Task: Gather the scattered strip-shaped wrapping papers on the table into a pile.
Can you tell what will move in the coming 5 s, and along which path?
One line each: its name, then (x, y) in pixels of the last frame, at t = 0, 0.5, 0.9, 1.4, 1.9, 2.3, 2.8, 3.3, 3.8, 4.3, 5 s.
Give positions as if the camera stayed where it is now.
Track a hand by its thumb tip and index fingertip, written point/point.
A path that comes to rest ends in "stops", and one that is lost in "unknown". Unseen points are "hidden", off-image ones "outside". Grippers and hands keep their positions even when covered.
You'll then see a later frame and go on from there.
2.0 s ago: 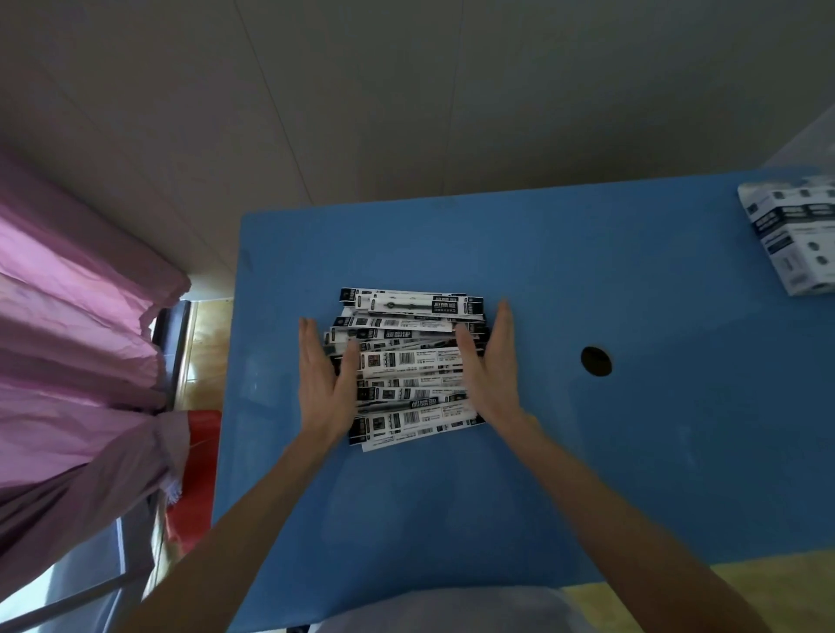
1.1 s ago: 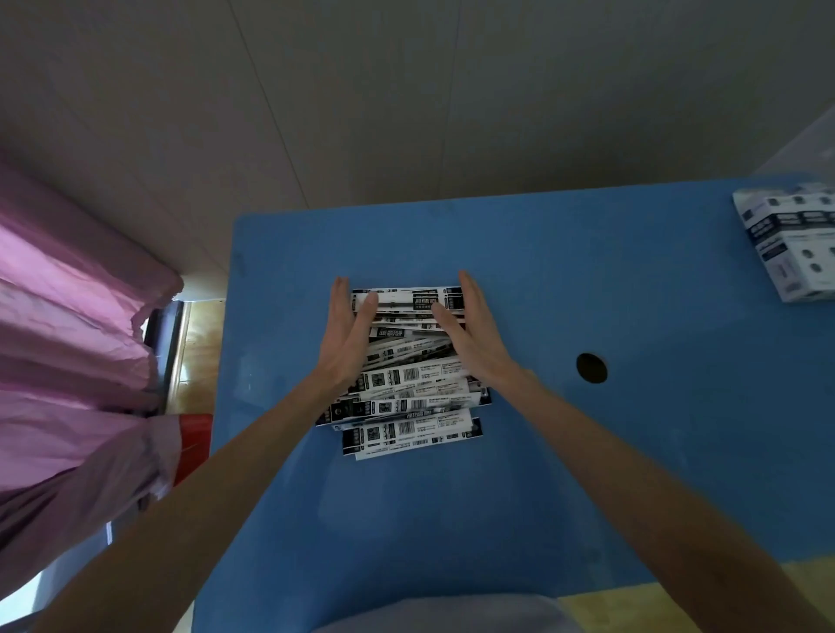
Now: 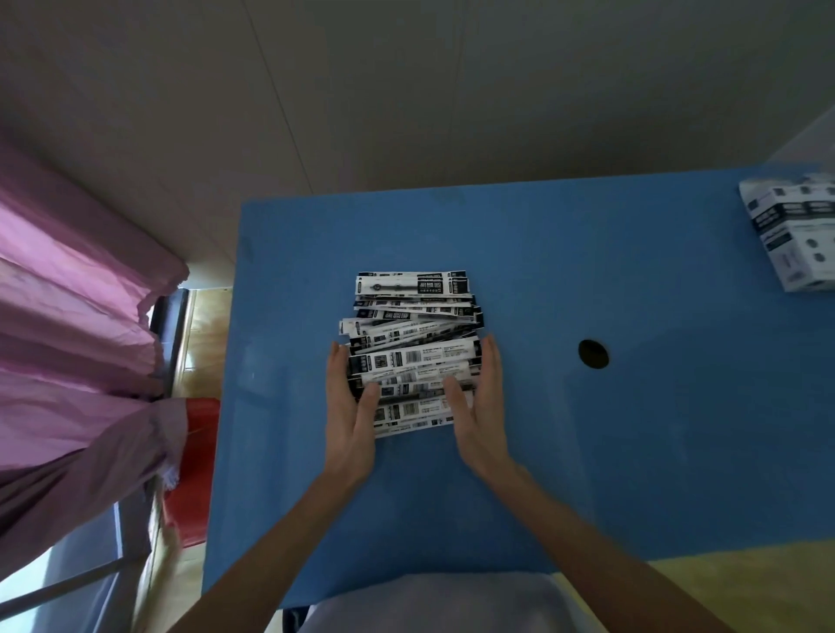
pile of black-and-white strip wrappers: (412, 350) (413, 352) (413, 343) (409, 333) (410, 306) (414, 310) (413, 325) (412, 330) (415, 328) (413, 331) (406, 331)
left hand: (367, 377)/(336, 346) (387, 400)/(328, 344) (402, 411)/(332, 333) (403, 399)/(369, 288) (394, 347)/(387, 270) (390, 333)/(386, 298) (398, 374)/(396, 284) (399, 380)/(398, 277) (401, 392)/(397, 285) (400, 389)/(385, 299) (378, 378)/(355, 313)
right hand: (446, 375)/(484, 337) (437, 379)/(495, 330) (429, 399)/(486, 314) (428, 392)/(440, 275) (429, 334)/(433, 273) (438, 332)/(445, 308) (430, 361)/(424, 284) (435, 373)/(421, 271) (436, 383)/(424, 275) (426, 379)/(428, 283) (433, 365)/(442, 322)

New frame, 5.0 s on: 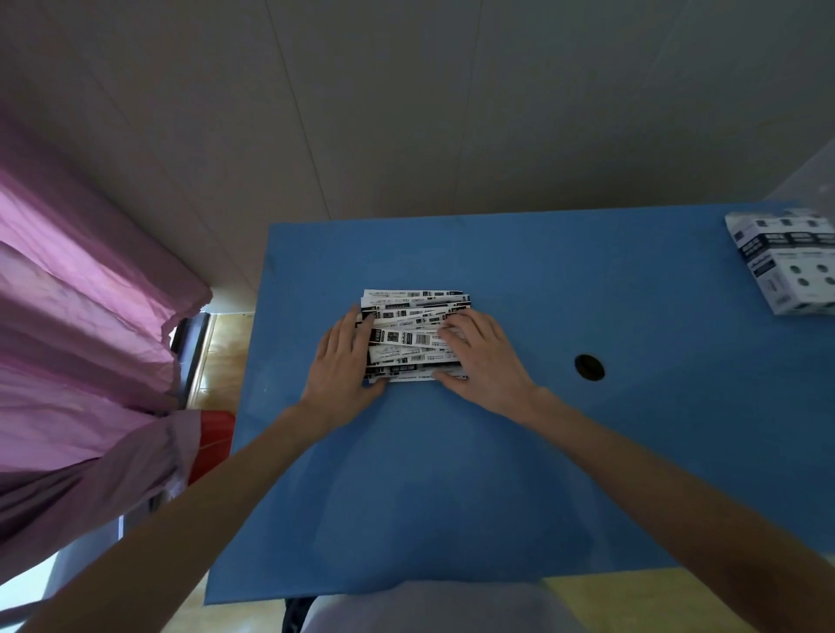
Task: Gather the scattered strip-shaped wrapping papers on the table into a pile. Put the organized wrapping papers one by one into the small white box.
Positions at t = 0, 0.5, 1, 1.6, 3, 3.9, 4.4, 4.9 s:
handful of strip wrappers: hidden hidden hidden hidden (412, 373) (435, 440) (595, 431) (733, 417)
left hand: (385, 381)/(366, 320) (383, 386)/(349, 328) (380, 387)/(339, 335) (378, 385)/(320, 342) (382, 424)/(379, 415) (462, 411)/(442, 403) (610, 395)/(601, 402) (775, 387)/(738, 384)
right hand: (437, 371)/(446, 331) (441, 374)/(445, 350) (445, 372)/(443, 353) (444, 389)/(446, 373) (451, 389)/(457, 377) (442, 472)/(468, 487) (620, 453)/(630, 473) (810, 439)/(789, 428)

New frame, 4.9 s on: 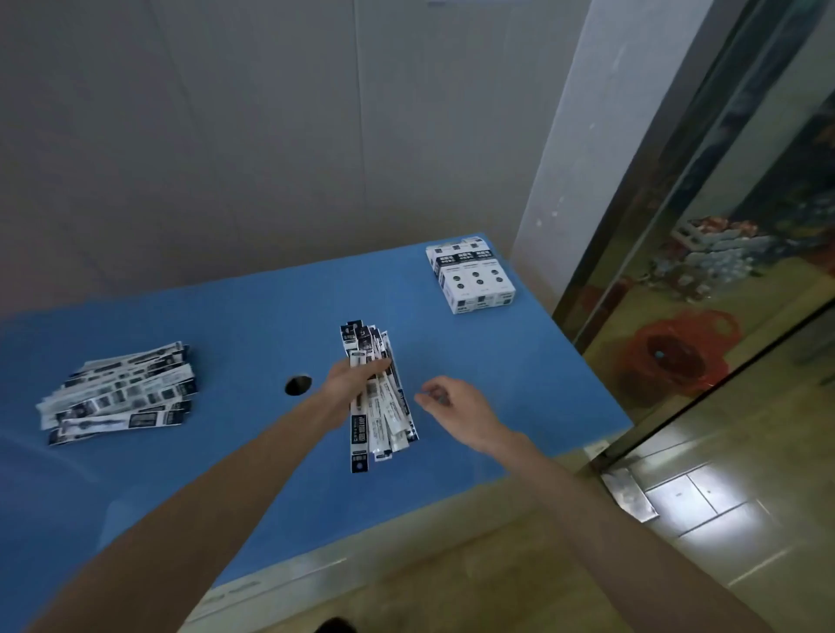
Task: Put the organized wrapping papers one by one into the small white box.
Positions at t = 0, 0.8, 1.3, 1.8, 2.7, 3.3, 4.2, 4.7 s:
handful of strip wrappers: (374, 394) (465, 350) (492, 331) (495, 326) (456, 337) (439, 348) (450, 366) (450, 366)
single strip wrapper: hidden hidden hidden (502, 307) (464, 310) (458, 291) (473, 238) (484, 241)
strip wrapper with black end: (359, 437) (433, 391) (457, 375) (475, 381) (466, 402) (479, 410) stops
left hand: (393, 362)/(378, 368) (485, 333)/(481, 338) (506, 317)/(501, 323) (500, 312)/(492, 321) (466, 329)/(463, 323) (449, 328)/(445, 328) (468, 277)/(435, 281) (470, 278)/(444, 274)
right hand: (417, 395)/(421, 393) (495, 317)/(495, 320) (509, 302)/(512, 306) (509, 293)/(504, 288) (467, 288)/(467, 287) (470, 266)/(469, 263) (491, 217)/(488, 217) (507, 222)/(504, 220)

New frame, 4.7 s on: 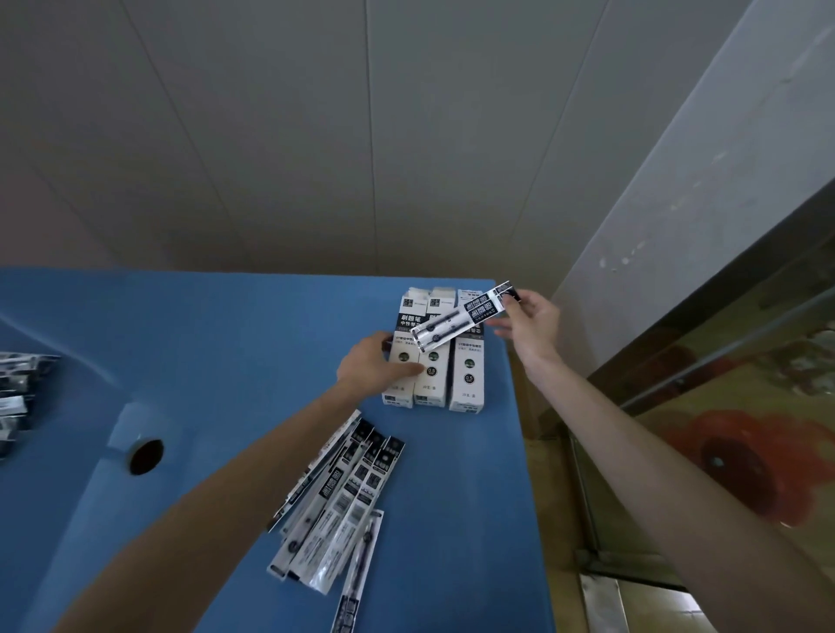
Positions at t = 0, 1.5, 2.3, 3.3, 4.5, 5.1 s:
handful of strip wrappers: (338, 500) (338, 500) (338, 500) (338, 500) (326, 504) (310, 503)
single strip wrapper: (463, 317) (485, 272) (470, 282) hidden hidden hidden
strip wrapper with black end: (357, 572) (357, 572) (357, 572) (357, 572) (357, 572) (382, 536)
small white box with black band: (406, 350) (387, 359) (386, 353) (393, 314) (407, 340) (407, 340)
left hand: (424, 367)/(400, 343) (367, 406)/(369, 350) (369, 404)/(365, 347) (390, 351)/(378, 316) (353, 486)/(327, 437) (327, 480)/(310, 477)
right hand: (506, 299)/(502, 296) (544, 236)/(536, 231) (501, 261)/(494, 251) (417, 336)/(424, 311) (358, 543)/(397, 498) (388, 494)/(403, 474)

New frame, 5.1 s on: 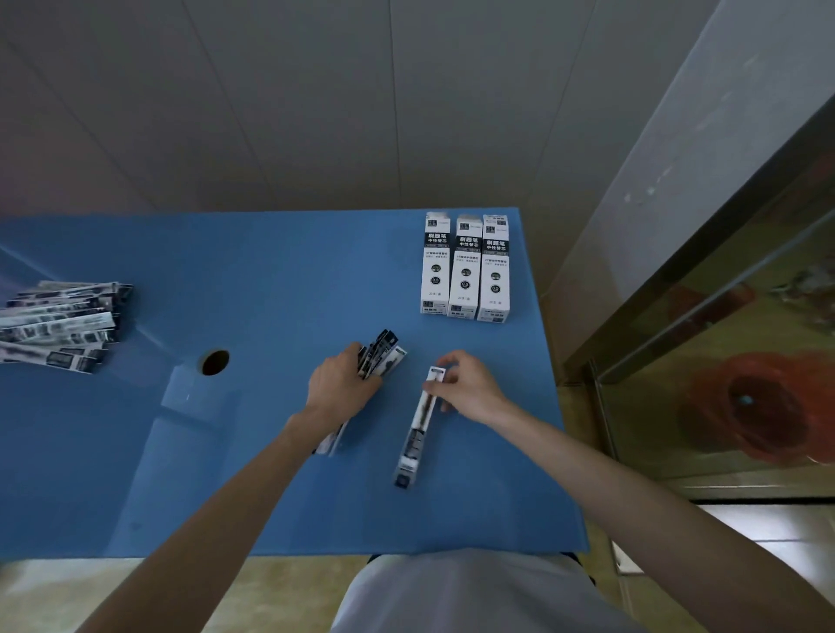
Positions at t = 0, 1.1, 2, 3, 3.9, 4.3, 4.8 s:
handful of strip wrappers: (357, 392) (325, 381) (361, 312) (431, 219) (473, 218) (554, 239) (532, 284)
strip wrapper with black end: (420, 427) (376, 399) (451, 328) (518, 206) (553, 122) (575, 196) hidden
small white box with black band: (436, 265) (436, 265) (436, 265) (439, 273) (467, 238) (505, 247) (471, 284)
left hand: (371, 376)/(356, 372) (337, 358)/(341, 364) (382, 292)/(373, 300) (463, 250)/(429, 247) (477, 259)/(462, 233) (533, 273)/(516, 236) (517, 314)/(494, 298)
right hand: (425, 387)/(437, 371) (399, 376)/(379, 365) (466, 338)/(477, 353) (504, 219)/(505, 207) (530, 143)/(538, 138) (586, 170)/(579, 149) (571, 239)/(560, 216)

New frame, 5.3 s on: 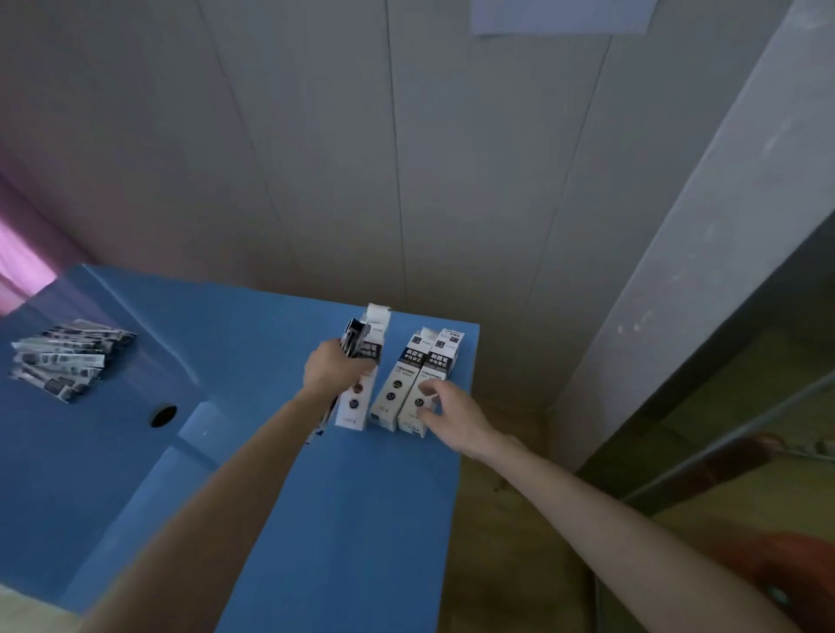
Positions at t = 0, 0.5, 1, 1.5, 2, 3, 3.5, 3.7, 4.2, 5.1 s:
handful of strip wrappers: (339, 368) (341, 407) (365, 403) (400, 349) (391, 345) (397, 343) (406, 338) (401, 336) (386, 330) (376, 334)
small bunch of strip wrappers: hidden hidden hidden (422, 325) (429, 326) (476, 294) (470, 311) (466, 309) (445, 281) (431, 260)
small white box with black band: (361, 372) (377, 347) (377, 347) (377, 347) (377, 347) (377, 347) (377, 347) (377, 347) hidden hidden
small white box with black band: (401, 380) (401, 380) (401, 380) (401, 380) (401, 380) (401, 380) (409, 366) (408, 363) (403, 347) (396, 345)
left hand: (368, 367)/(354, 367) (383, 380)/(379, 384) (408, 389)/(400, 390) (410, 360)/(403, 363) (401, 364)/(398, 362) (410, 348)/(398, 362) (419, 359)/(401, 360) (416, 359)/(400, 360) (414, 355)/(395, 350) (403, 355)/(382, 361)
right hand: (417, 407)/(419, 384) (389, 350)/(390, 346) (403, 346)/(399, 343) (441, 300)/(435, 302) (445, 301)/(440, 304) (501, 286)/(497, 288) (493, 300)/(491, 304) (487, 296)/(486, 300) (465, 254)/(463, 260) (437, 223)/(443, 235)

